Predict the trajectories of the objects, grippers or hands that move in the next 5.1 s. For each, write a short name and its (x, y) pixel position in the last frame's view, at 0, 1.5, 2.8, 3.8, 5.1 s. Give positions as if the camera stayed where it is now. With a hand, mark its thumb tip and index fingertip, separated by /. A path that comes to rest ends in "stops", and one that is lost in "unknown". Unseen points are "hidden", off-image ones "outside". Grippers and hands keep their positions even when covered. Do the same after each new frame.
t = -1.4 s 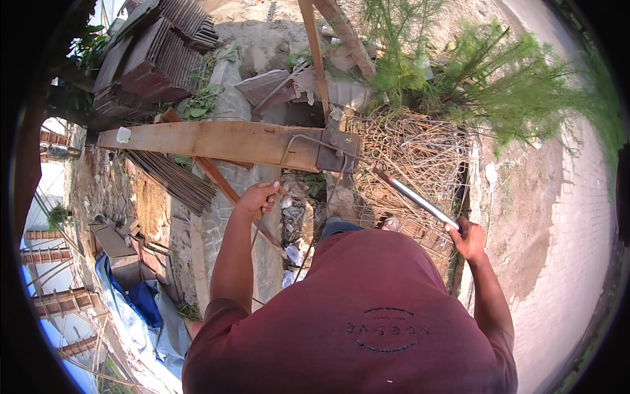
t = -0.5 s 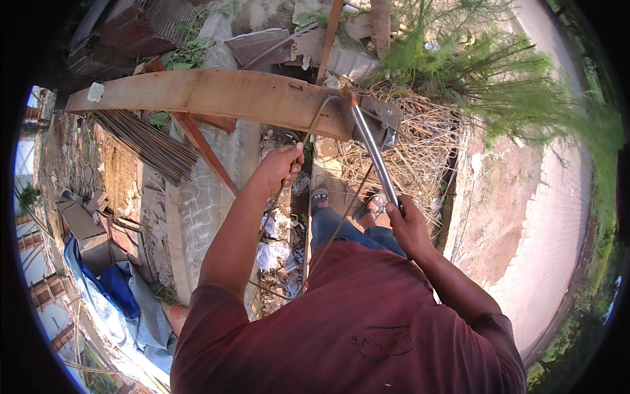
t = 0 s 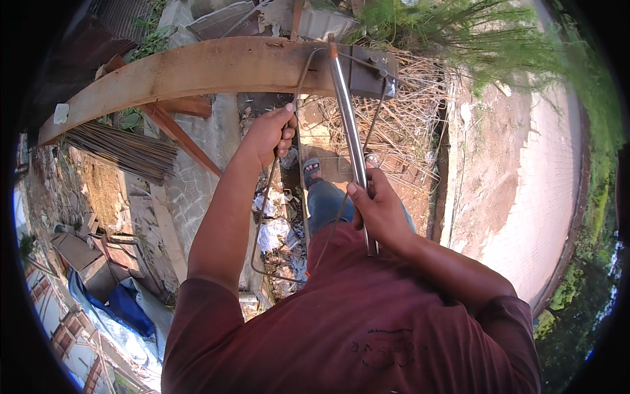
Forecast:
chrome-handled rebar bending tool: (351, 138) (344, 144) (424, 124) (439, 125) (425, 51)
rectangular rebar stirrup: (294, 103) (293, 109) (269, 96) (276, 99) (281, 101)
left hand: (291, 105)/(290, 125) (288, 112)/(288, 134) (268, 103)/(267, 125) (273, 108)/(274, 128) (278, 111)/(280, 133)
right hand: (353, 184)/(359, 182) (337, 191)/(343, 191) (453, 155)/(462, 153) (456, 163)/(462, 167) (444, 40)/(445, 37)

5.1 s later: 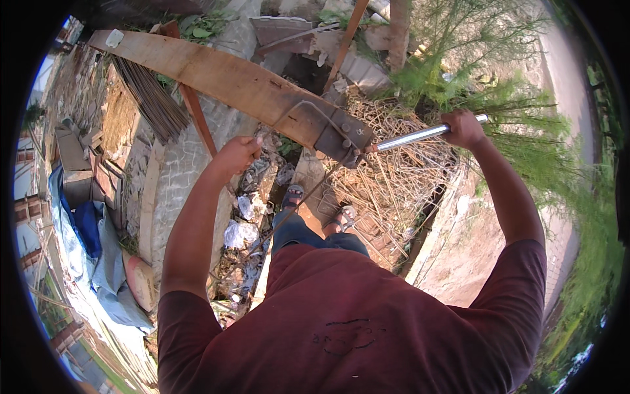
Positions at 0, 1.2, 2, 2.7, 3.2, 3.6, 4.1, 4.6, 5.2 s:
chrome-handled rebar bending tool: (423, 134) (407, 192) (378, 205) (387, 307) (376, 318) (399, 279) (291, 163) (239, 59) (240, 57)
rectangular rebar stirrup: (268, 131) (277, 120) (280, 119) (335, 230) (379, 177) hidden hidden hidden hidden
left hand: (261, 139)/(255, 157) (273, 124)/(265, 141) (276, 123)/(269, 139) (313, 245)/(300, 244) (429, 201)/(433, 186) (363, 253)/(367, 237) (226, 268)/(222, 268) (220, 200)/(221, 202) (196, 120)/(198, 123)
right hand: (448, 130)/(450, 127) (435, 235)/(441, 249) (389, 253)/(395, 261) (378, 320)/(376, 322) (365, 331)/(360, 338) (391, 299)/(392, 304) (343, 208)/(355, 202) (247, 81)/(261, 62) (245, 87)/(257, 63)

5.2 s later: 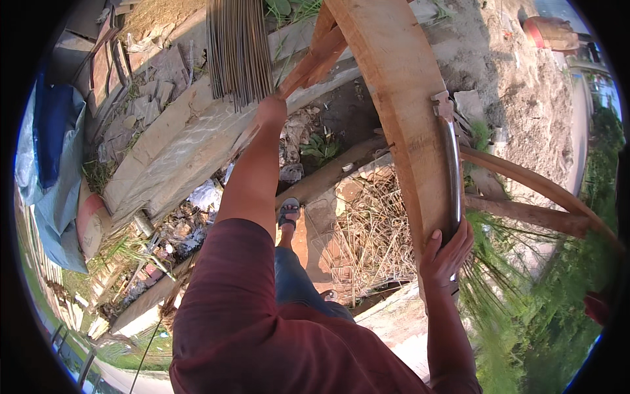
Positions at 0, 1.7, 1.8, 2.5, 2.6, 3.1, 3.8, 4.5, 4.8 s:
chrome-handled rebar bending tool: (454, 177) (446, 160) (445, 159) (374, 284) (364, 295) (378, 293) (380, 358) (406, 349) (437, 352)
thin steel rebar rod: hidden (228, 160) (222, 163) (263, 237) (262, 251) (279, 214) (385, 207) (422, 249) (422, 249)
left hand: (280, 99)/(277, 101) (237, 260)/(242, 256) (235, 270)/(240, 266) (272, 327)/(274, 325) (272, 330)/(277, 330) (274, 345)/(279, 344) (318, 344)/(317, 336) (238, 303)/(238, 298) (277, 310)/(273, 303)
right hand: (439, 231)/(464, 217) (437, 197)/(451, 188) (439, 193)/(451, 184) (373, 307)/(377, 305) (365, 313)/(369, 311) (363, 311)/(366, 309) (362, 362)/(363, 361) (394, 355)/(395, 355) (418, 361)/(421, 362)

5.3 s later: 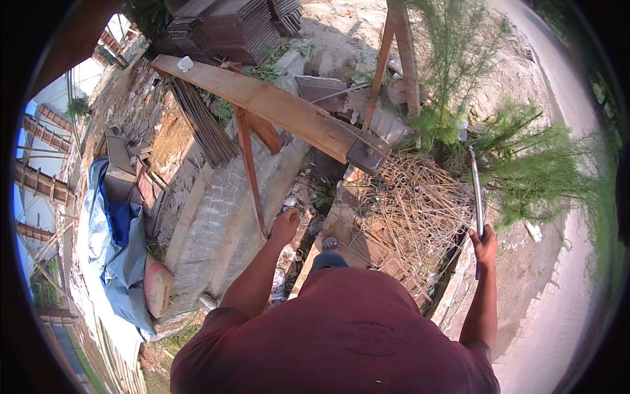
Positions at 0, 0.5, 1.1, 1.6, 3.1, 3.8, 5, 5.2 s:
chrome-handled rebar bending tool: (478, 202) (498, 228) (502, 239) (501, 225) (429, 146) (428, 148) (431, 141) (433, 145)
thin steel rebar rod: (379, 163) (377, 154) (373, 161) (378, 173) (381, 174) (383, 176) (406, 173) (402, 172)
left hand: (299, 218)/(296, 212) (322, 112)/(304, 102) (315, 113)/(299, 106) (312, 116)/(298, 107) (313, 117)/(304, 104) (312, 114)/(302, 101) (417, 181)/(428, 184) (415, 185)/(425, 186)
right hand: (471, 232)/(481, 237) (494, 262)/(502, 268) (499, 274)/(506, 278) (501, 258)/(506, 261) (437, 125)/(446, 124) (438, 127)/(443, 127) (446, 129)/(446, 126) (446, 136)/(447, 133)

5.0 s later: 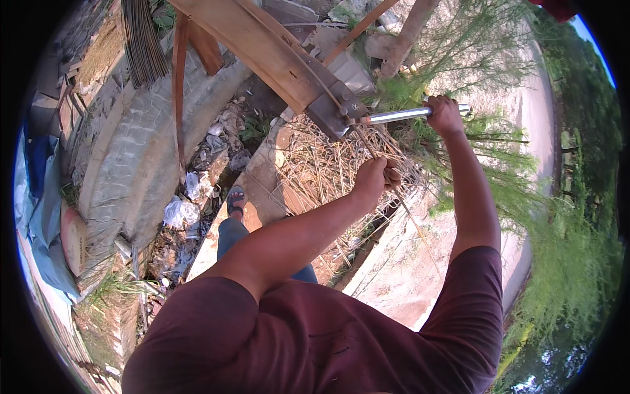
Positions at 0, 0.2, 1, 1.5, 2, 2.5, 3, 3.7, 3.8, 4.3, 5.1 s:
chrome-handled rebar bending tool: (406, 114) (407, 119) (404, 130) (402, 135) (386, 161) (375, 175) (332, 187) (347, 179) (345, 173) (467, 113) (397, 105)
thin steel rebar rod: (358, 133) (356, 133) (354, 146) (334, 182) (292, 179) (303, 140) (282, 126) (307, 120) (306, 120) (217, 63) (241, 65)
left hand: (382, 158)/(393, 166) (377, 161)/(388, 166) (375, 268)/(375, 270) (313, 323)/(312, 331) (184, 283)/(181, 281) (177, 290)/(175, 291) (119, 228)/(118, 229) (205, 196)/(197, 196) (207, 194)/(199, 197) (144, 238)/(142, 247) (165, 234)/(168, 246)
right hand: (428, 109)/(429, 106) (426, 116)/(428, 113) (424, 138)/(425, 135) (424, 158)/(429, 155) (385, 177)/(394, 178) (382, 199)/(390, 202) (332, 238)/(324, 257) (354, 230)/(347, 241) (352, 229)/(349, 239) (413, 180)/(420, 172) (391, 179)/(396, 181)

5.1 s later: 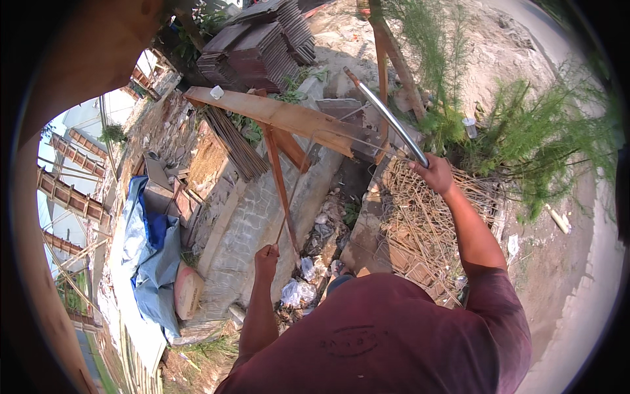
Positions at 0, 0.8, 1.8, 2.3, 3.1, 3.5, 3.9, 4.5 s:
chrome-handled rebar bending tool: (391, 120) (422, 141) (414, 138) (415, 144) (447, 167) (438, 158) (441, 160) (434, 148)
thin steel rebar rod: (310, 138) (353, 147) (341, 124) stops
left hand: (277, 246)/(278, 258) (305, 238)/(306, 248) (289, 189)/(288, 198) (331, 154)/(328, 167) (329, 156)/(325, 168) (328, 156)/(324, 167) (328, 155)/(324, 166) (359, 220)/(360, 221)
right hand: (413, 165)/(426, 170) (434, 189)/(442, 192) (415, 177)/(424, 183) (417, 180)/(425, 187) (478, 144)/(480, 143) (463, 126)/(461, 123) (467, 137)/(468, 136) (465, 149)/(467, 148)

